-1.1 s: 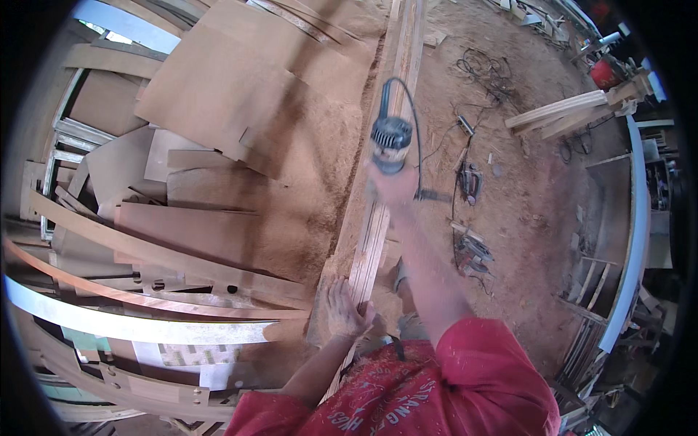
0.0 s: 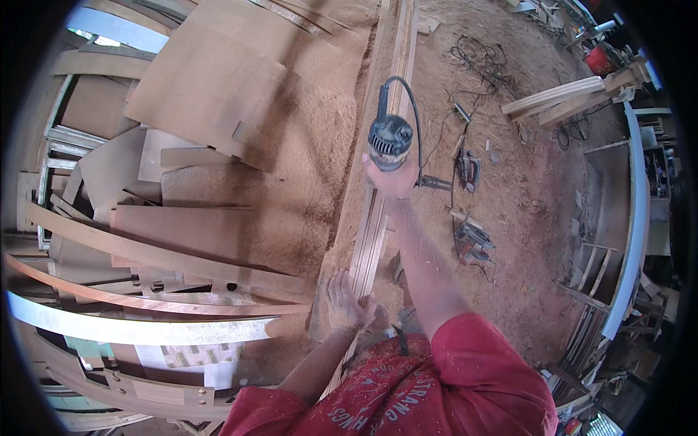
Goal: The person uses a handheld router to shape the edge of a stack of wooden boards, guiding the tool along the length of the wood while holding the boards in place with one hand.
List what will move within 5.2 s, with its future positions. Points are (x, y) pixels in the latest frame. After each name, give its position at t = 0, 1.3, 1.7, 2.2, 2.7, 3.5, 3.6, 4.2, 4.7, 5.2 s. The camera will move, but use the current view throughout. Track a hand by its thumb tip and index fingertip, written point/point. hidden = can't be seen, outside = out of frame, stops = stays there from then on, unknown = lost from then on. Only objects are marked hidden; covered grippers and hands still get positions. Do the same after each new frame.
handheld electric router with black top: (389, 142) (384, 187) (398, 122) (378, 171) (378, 189) (394, 97) (390, 103) (375, 197) (392, 104) (404, 49)
right hand: (362, 160)/(380, 144) (359, 195)/(375, 178) (371, 138)/(390, 124) (356, 186)/(372, 176) (357, 199)/(374, 180) (376, 111)/(394, 101) (369, 120)/(389, 112) (353, 201)/(375, 180) (372, 115)/(388, 99) (381, 60)/(396, 53)

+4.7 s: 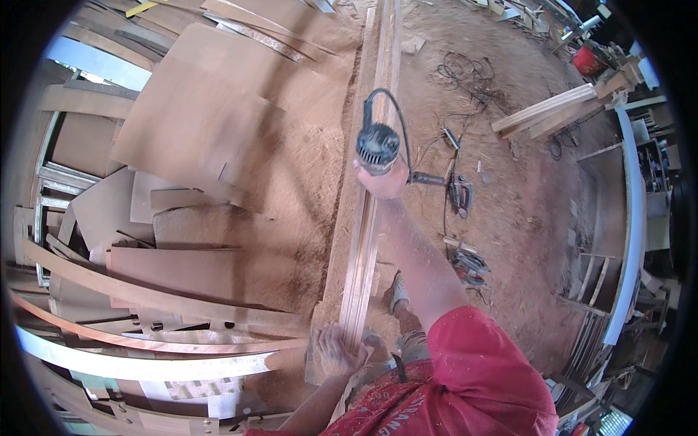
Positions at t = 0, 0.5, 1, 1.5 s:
handheld electric router with black top: (377, 149) (389, 83) (391, 63) (375, 165)
right hand: (357, 163)/(372, 144) (364, 98)/(381, 88) (371, 78)/(388, 74) (351, 176)/(366, 157)

